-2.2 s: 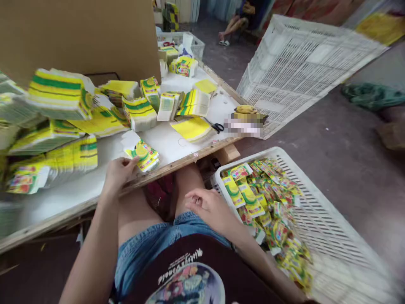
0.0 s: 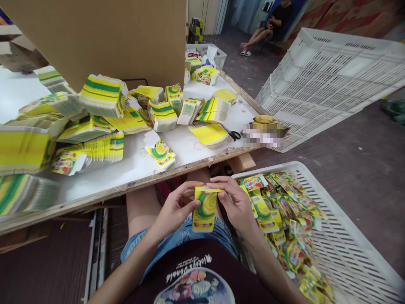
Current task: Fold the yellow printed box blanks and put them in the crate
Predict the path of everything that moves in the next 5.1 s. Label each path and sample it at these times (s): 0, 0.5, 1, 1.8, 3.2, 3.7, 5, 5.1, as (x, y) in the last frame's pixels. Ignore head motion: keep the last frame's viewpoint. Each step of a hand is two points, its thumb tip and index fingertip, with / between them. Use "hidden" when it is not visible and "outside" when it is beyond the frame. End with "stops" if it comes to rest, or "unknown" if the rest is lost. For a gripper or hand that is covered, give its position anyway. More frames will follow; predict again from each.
yellow printed box blank: (205, 209) (202, 207) (255, 192) hidden hidden hidden hidden hidden
yellow printed box blank: (160, 152) (160, 152) (160, 152) (201, 182) (207, 206) (204, 203) (286, 216) (286, 216)
yellow printed box blank: hidden hidden hidden (159, 151) (159, 151) (159, 151) (169, 156) (188, 171)
left hand: (204, 202)/(204, 186) (202, 199)/(202, 183) (188, 170)/(183, 158) (198, 198)/(201, 190) (204, 205)/(197, 176) (203, 199)/(203, 179) (163, 171)/(163, 171) (178, 184)/(179, 182)
right hand: (218, 191)/(208, 187) (207, 196)/(207, 185) (248, 188)/(246, 183) (198, 191)/(193, 173) (216, 187)/(214, 177) (205, 192)/(207, 181) (201, 188)/(197, 172) (192, 190)/(188, 167)

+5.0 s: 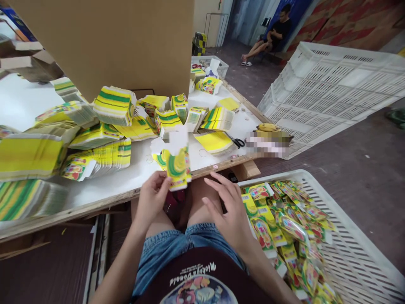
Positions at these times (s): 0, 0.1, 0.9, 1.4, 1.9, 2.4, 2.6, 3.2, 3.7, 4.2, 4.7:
yellow printed box blank: (178, 165) (197, 180) (208, 215) (217, 221) (218, 217) (219, 215) (220, 214) (232, 213) (298, 203) stops
yellow printed box blank: hidden (167, 159) (167, 159) (167, 159) (167, 159) (167, 159) (167, 159) (167, 159) (164, 159) (210, 197) (206, 210)
left hand: (171, 178)/(171, 179) (186, 193)/(187, 191) (204, 205)/(204, 200) (211, 218)/(210, 198) (213, 214)/(214, 195) (219, 209)/(213, 188) (222, 210)/(221, 189) (231, 208)/(224, 185) (162, 165)/(158, 172) (206, 209)/(209, 202) (206, 202)/(208, 201)
right hand: (209, 197)/(205, 181) (200, 199)/(197, 176) (210, 202)/(210, 194) (222, 204)/(217, 201) (233, 201)/(223, 201) (219, 203)/(221, 188) (219, 206)/(225, 190) (239, 199)/(234, 187) (230, 194)/(231, 187) (207, 201)/(206, 186) (213, 202)/(212, 203)

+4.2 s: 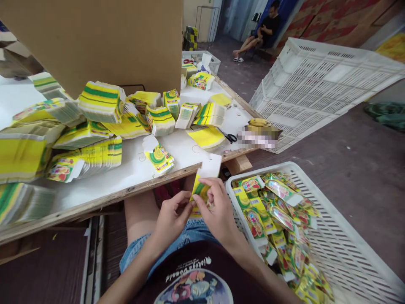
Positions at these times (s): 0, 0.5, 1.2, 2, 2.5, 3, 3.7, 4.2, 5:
yellow printed box blank: (202, 191) (199, 205) (205, 221) (201, 212) (236, 206) (275, 200) stops
yellow printed box blank: (159, 157) (159, 157) (159, 157) (159, 157) (158, 157) (187, 181) (203, 204) (214, 227) (211, 218)
left hand: (199, 203)/(202, 196) (199, 196)/(202, 196) (205, 214)/(204, 191) (201, 206)/(201, 189) (166, 164)/(151, 157) (179, 186)/(182, 186) (201, 198)/(204, 198) (210, 222)/(204, 204) (209, 211)/(208, 190)
right hand: (200, 195)/(199, 181) (206, 196)/(205, 197) (216, 195)/(212, 184) (206, 203)/(205, 191) (250, 191)/(256, 179) (198, 195)/(198, 174) (209, 197)/(212, 187) (218, 201)/(215, 211) (211, 207)/(210, 190)

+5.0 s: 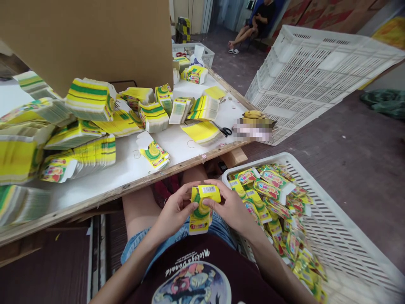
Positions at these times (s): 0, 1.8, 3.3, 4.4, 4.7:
yellow printed box blank: (202, 209) (183, 207) (206, 204) hidden hidden
yellow printed box blank: (154, 153) (154, 153) (154, 153) (188, 182) (195, 193)
left hand: (202, 203)/(201, 183) (179, 196)/(190, 181) (205, 194)/(204, 178) (183, 195)/(184, 197) (191, 204)/(192, 207)
right hand: (205, 199)/(204, 183) (191, 200)/(193, 184) (215, 186)/(216, 172) (189, 190)/(187, 169) (192, 192)/(193, 180)

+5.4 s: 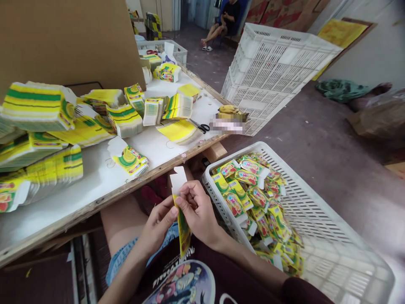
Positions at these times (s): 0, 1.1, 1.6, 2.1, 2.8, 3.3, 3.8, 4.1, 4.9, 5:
yellow printed box blank: (182, 215) (169, 204) (170, 202) (177, 210) (181, 210) (187, 209) hidden hidden hidden hidden
yellow printed box blank: (128, 159) (128, 159) (128, 159) (128, 159) (128, 159) (128, 159) (128, 159) (118, 160) (170, 200) (172, 196)
left hand: (178, 207)/(186, 193) (165, 197)/(174, 195) (166, 194)/(170, 190) (171, 210)/(170, 192) (177, 208)/(178, 191) (184, 204)/(180, 187) (133, 168)/(123, 171) (124, 171)/(125, 177) (170, 195)/(176, 191) (173, 196)/(177, 192)
right hand: (177, 199)/(180, 193) (174, 202)/(170, 187) (174, 196)/(176, 185) (180, 198)/(176, 192) (182, 202)/(179, 190) (188, 190)/(181, 184) (192, 199)/(191, 192) (176, 192)/(172, 187) (180, 192)/(182, 181) (180, 192)/(181, 197)

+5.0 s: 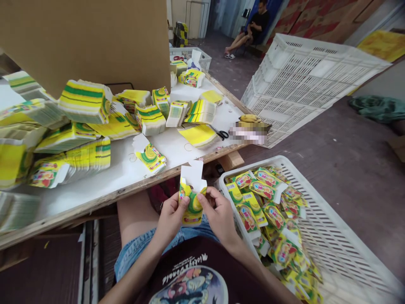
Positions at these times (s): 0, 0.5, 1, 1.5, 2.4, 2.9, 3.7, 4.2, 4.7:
yellow printed box blank: (192, 198) (201, 222) (199, 211) (203, 212) (243, 185) hidden hidden hidden hidden
yellow printed box blank: (150, 156) (150, 156) (150, 156) (150, 156) (150, 156) (149, 155) (193, 191) (198, 204) (177, 196)
left hand: (192, 197)/(194, 194) (198, 219)/(194, 205) (197, 206)/(197, 193) (201, 204)/(197, 188) (191, 182)/(193, 174) (149, 160)/(141, 160) (189, 196)/(191, 191) (199, 202)/(202, 199) (182, 185)/(188, 179)
right hand: (199, 194)/(199, 199) (208, 199)/(205, 211) (204, 201)/(199, 190) (206, 197)/(201, 185) (254, 180)/(245, 176) (237, 179)/(232, 178) (197, 196)/(190, 184) (198, 196)/(198, 188) (190, 188)/(189, 175)

